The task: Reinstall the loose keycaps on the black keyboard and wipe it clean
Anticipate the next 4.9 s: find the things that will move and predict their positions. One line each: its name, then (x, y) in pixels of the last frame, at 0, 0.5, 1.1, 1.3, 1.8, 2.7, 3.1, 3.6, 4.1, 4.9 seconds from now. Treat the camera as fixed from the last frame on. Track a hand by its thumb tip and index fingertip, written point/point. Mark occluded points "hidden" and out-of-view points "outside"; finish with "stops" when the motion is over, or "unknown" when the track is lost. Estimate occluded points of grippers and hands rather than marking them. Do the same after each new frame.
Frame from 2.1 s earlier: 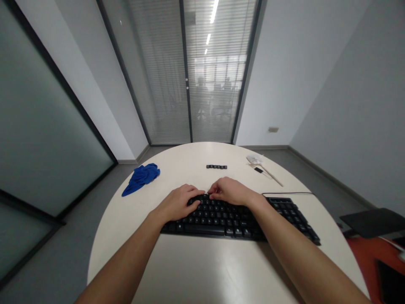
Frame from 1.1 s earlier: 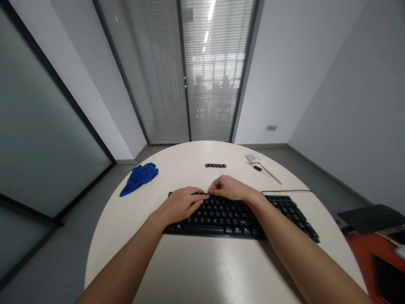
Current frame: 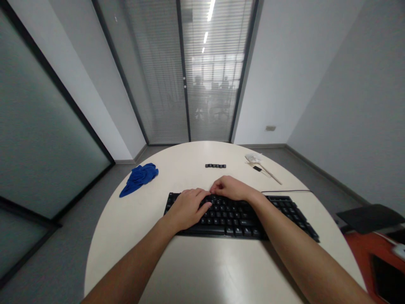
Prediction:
black keycap: (207, 165) (207, 165) (206, 167) (204, 170) (214, 185) (215, 193) stops
right hand: (215, 192)/(211, 195) (215, 173)/(213, 170) (207, 165)/(207, 166) (206, 168)/(206, 169) (218, 186)/(214, 186) (217, 197)/(213, 194) (217, 199)/(213, 195) (216, 199)/(212, 196) (217, 193)/(214, 196) (219, 196)/(215, 197)

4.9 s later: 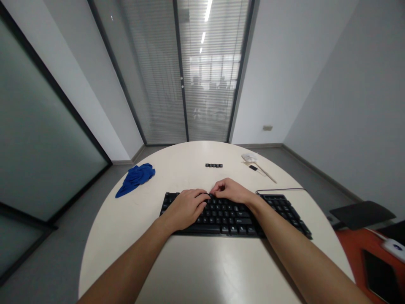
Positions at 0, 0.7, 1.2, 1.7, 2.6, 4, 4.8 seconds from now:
black keycap: (207, 165) (207, 165) (207, 165) (205, 168) (211, 191) (214, 194) (215, 194)
left hand: (205, 203)/(211, 199) (208, 208)/(212, 193) (206, 210)/(207, 195) (206, 209)/(207, 195) (206, 210)/(209, 195) (205, 210)/(214, 198) (209, 213)/(213, 198)
right hand: (215, 195)/(211, 196) (212, 189)/(209, 190) (211, 170)/(207, 160) (208, 169)/(204, 167) (212, 192)/(209, 190) (214, 193)/(213, 196) (217, 192)/(214, 194)

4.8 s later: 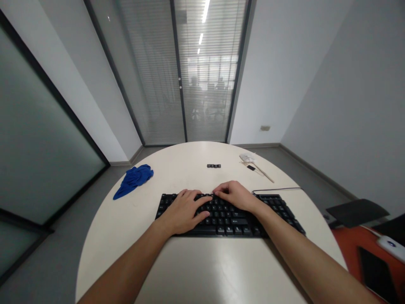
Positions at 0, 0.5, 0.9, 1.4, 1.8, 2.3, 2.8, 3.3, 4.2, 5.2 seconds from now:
black keyboard: (228, 215) (217, 216) (211, 216) stops
black keycap: (209, 166) (209, 166) (209, 166) (209, 166) (209, 166) (208, 172) (214, 193) (209, 192) (211, 194) (211, 196)
left hand: (208, 214)/(212, 199) (196, 208)/(201, 195) (208, 212)/(207, 193) (209, 212)/(207, 192) (208, 212)/(206, 192) (209, 212)/(207, 192) (208, 212)/(206, 192) (209, 212)/(207, 193) (208, 214)/(212, 198) (207, 213)/(210, 201)
right hand: (215, 193)/(212, 194) (233, 199)/(229, 197) (228, 198)/(224, 196) (217, 180)/(217, 168) (211, 169)/(211, 163) (209, 172)/(210, 171) (214, 196)/(213, 195) (212, 196)/(208, 192) (213, 192)/(208, 193) (212, 195)/(209, 197)

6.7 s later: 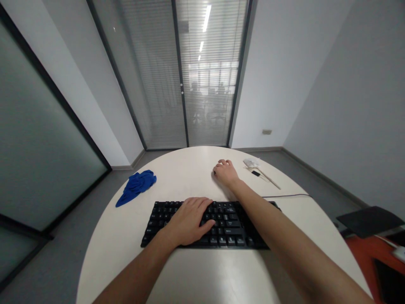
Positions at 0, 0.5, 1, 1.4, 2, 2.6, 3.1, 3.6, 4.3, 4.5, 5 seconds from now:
black keycap: (215, 173) (220, 187) (223, 200) (221, 201) (221, 204) (220, 204) (220, 204) hidden hidden hidden hidden
black keycap: (220, 172) (220, 172) (220, 172) (220, 172) (220, 172) (220, 172) (220, 172) (220, 172) (218, 172) (218, 174) (214, 184)
right hand: (217, 171)/(216, 173) (220, 189)/(217, 186) (224, 201)/(220, 199) (222, 203)/(218, 201) (221, 204)/(218, 204) (222, 200)/(220, 203) (224, 203)/(220, 205) (225, 195)/(222, 194) (221, 173)/(219, 171) (220, 173)/(220, 174) (218, 184)/(218, 184)

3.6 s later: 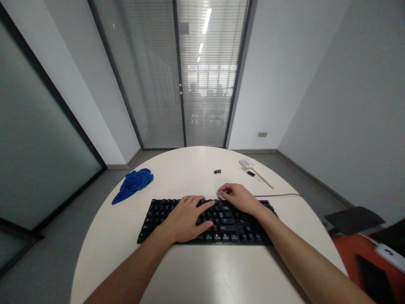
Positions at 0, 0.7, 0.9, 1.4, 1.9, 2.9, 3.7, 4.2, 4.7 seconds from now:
black keycap: (216, 172) (215, 172) (214, 173) (210, 183) (210, 186) (221, 199) stops
right hand: (221, 194)/(219, 193) (217, 172)/(216, 171) (217, 173)/(217, 174) (215, 183)/(214, 184) (212, 189)/(208, 184) (222, 202)/(216, 199) (222, 199)/(220, 202) stops

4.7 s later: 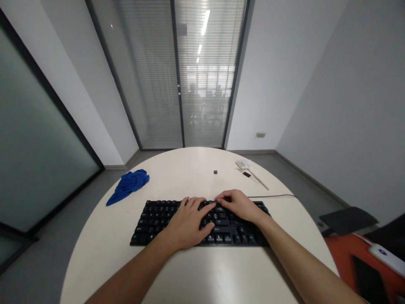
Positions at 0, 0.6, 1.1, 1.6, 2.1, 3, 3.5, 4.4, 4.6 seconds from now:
black keycap: (216, 172) (216, 172) (216, 173) (220, 191) (223, 201) stops
right hand: (218, 201)/(215, 203) (220, 181)/(218, 169) (219, 175)/(215, 174) (224, 193)/(220, 191) (222, 204)/(220, 200) (223, 204)/(217, 203) (221, 203)/(220, 204) stops

